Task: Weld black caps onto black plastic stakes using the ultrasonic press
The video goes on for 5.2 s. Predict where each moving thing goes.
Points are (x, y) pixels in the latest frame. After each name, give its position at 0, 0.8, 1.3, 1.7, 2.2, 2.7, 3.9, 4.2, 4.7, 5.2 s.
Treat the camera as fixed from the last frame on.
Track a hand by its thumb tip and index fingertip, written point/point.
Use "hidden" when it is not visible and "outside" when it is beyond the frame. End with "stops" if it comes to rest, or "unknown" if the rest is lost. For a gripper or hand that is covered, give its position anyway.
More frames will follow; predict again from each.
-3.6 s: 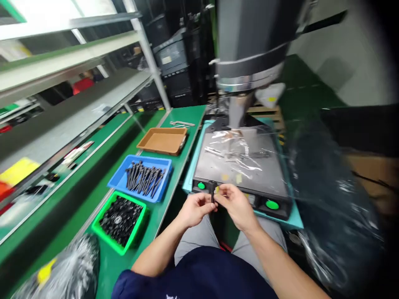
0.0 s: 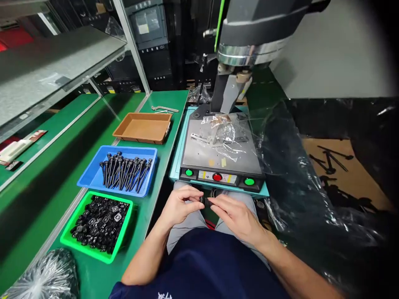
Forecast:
black plastic stake: (215, 204) (222, 208) (226, 201) (238, 202) (226, 187) (222, 144) (219, 131) (218, 132) (218, 134) (216, 135)
small black cap: (201, 199) (220, 201) (227, 192) (236, 186) (222, 168) (228, 133) (225, 117) (224, 117) (223, 121) hidden
left hand: (205, 207)/(205, 196) (221, 209)/(222, 198) (226, 197)/(225, 191) (210, 161)/(207, 157) (206, 135)/(202, 139) (207, 131)/(204, 137) (209, 133)/(206, 139) (209, 133)/(205, 139) (208, 133)/(205, 139) (207, 123)/(206, 117)
right hand: (214, 205)/(203, 200) (228, 206)/(220, 204) (230, 199)/(221, 195) (240, 188)/(231, 186) (225, 167)/(219, 167) (226, 134)/(226, 130) (224, 117)/(222, 115) (220, 120)/(224, 115) (225, 134)/(232, 125) (227, 135)/(233, 126)

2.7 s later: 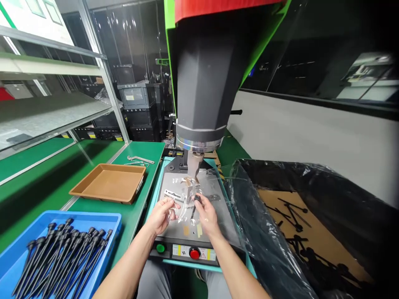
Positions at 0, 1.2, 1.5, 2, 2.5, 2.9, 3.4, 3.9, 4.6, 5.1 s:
clear plastic film: (188, 202) (191, 201) (190, 201) (189, 199) (194, 196) (200, 200) stops
black plastic stake: (194, 208) (191, 192) (190, 192) (191, 192) (190, 193) (190, 189) (192, 188) (191, 190) stops
small black cap: (197, 198) (194, 180) (193, 180) (193, 181) hidden hidden hidden hidden hidden hidden
left hand: (175, 199)/(173, 204) (178, 200)/(176, 206) (178, 200)/(175, 206) (177, 199)/(175, 205) (176, 189)/(175, 182) (199, 196)/(199, 181) (198, 196)/(198, 182) (199, 195)/(200, 180) (163, 213)/(163, 202) (159, 244)/(153, 230)
right hand: (195, 200)/(196, 194) (192, 181)/(191, 177) (189, 183)/(193, 177) (196, 197)/(202, 185) (198, 197)/(203, 186) (198, 198)/(201, 188) (204, 209)/(202, 202) (212, 227)/(210, 219) (232, 262)/(228, 256) (232, 256)/(239, 247)

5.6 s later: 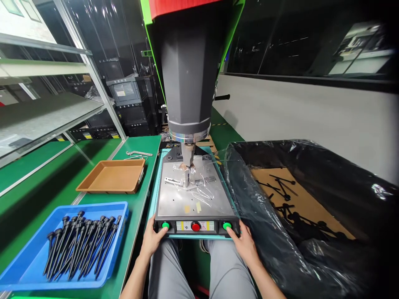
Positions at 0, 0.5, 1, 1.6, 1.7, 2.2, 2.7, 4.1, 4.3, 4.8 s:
clear plastic film: (196, 183) (196, 183) (196, 181) (188, 182) (187, 180) (188, 173) (193, 182) stops
black plastic stake: (188, 177) (188, 177) (188, 177) (188, 177) (187, 177) (191, 173) (198, 224) (198, 247) (198, 243) (192, 244)
left hand: (165, 226)/(157, 213) (160, 215)/(153, 209) (184, 184)/(178, 178) (179, 186)/(178, 189) (179, 185)/(177, 187) (177, 174)/(176, 176) (165, 190)/(164, 189) (202, 251)/(208, 256) (203, 252)/(208, 258) (201, 262)/(198, 256)
right hand: (229, 227)/(235, 218) (229, 226)/(234, 218) (233, 230)/(236, 221) (193, 192)/(192, 183) (191, 179)/(193, 170) (189, 166)/(188, 163) (193, 227)/(194, 219) (193, 242)/(197, 243) (194, 243)/(196, 239) (185, 244)/(187, 239)

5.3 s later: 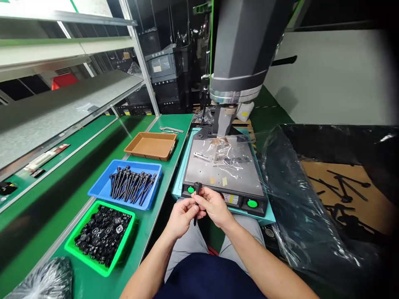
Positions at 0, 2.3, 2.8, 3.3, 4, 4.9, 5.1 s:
small black cap: hidden hidden (181, 185) (195, 189) (211, 201) (215, 208) (214, 208)
left hand: (199, 206)/(202, 206) (120, 220)/(120, 212) (180, 183)/(181, 181) (194, 191)/(193, 185) (208, 203)/(208, 196) (214, 210)/(215, 204) (213, 213)/(214, 208)

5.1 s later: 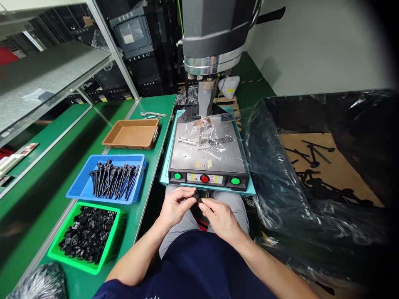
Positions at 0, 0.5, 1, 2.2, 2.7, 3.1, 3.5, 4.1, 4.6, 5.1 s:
clear plastic film: (209, 137) (209, 137) (209, 137) (209, 137) (209, 137) (209, 137) (206, 141) (202, 134) stops
black plastic stake: (204, 204) (201, 204) (201, 201) (202, 196) (203, 192) (213, 188) (219, 202) (199, 158) (205, 133) (202, 128)
small black cap: (196, 195) (194, 197) (195, 193) (194, 188) (197, 186) (205, 184) (216, 183) (200, 142) (210, 127) (205, 120)
left hand: (196, 199)/(197, 195) (192, 200)/(191, 198) (192, 196)/(190, 190) (196, 194)/(193, 182) (198, 192)/(193, 180) (205, 190)/(203, 178) (190, 142)/(181, 133) (190, 131)/(188, 134) (191, 130)/(189, 134) (191, 129)/(190, 131)
right hand: (201, 202)/(206, 214) (201, 204)/(201, 214) (197, 201)/(199, 209) (199, 195)/(199, 195) (202, 194)/(202, 187) (207, 188)/(204, 177) (216, 183)/(212, 180) (199, 144)/(197, 143) (207, 128)/(208, 122) (201, 122)/(204, 118)

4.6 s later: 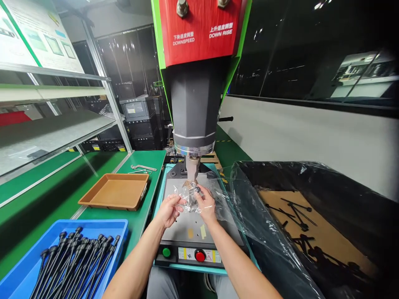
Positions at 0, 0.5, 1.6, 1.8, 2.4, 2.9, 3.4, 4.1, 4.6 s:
small black cap: (199, 191) (194, 183) hidden hidden hidden hidden hidden hidden hidden
left hand: (181, 195)/(179, 198) (181, 192)/(180, 194) (181, 195)/(180, 197) (181, 195)/(180, 198) (171, 187)/(168, 186) (195, 189)/(191, 184) (193, 191)/(189, 180) stops
right hand: (196, 192)/(197, 186) (191, 185)/(193, 180) (197, 205)/(202, 194) (198, 210)/(201, 201) (201, 228)/(200, 215) (200, 236)/(197, 228) (200, 236)/(197, 229) stops

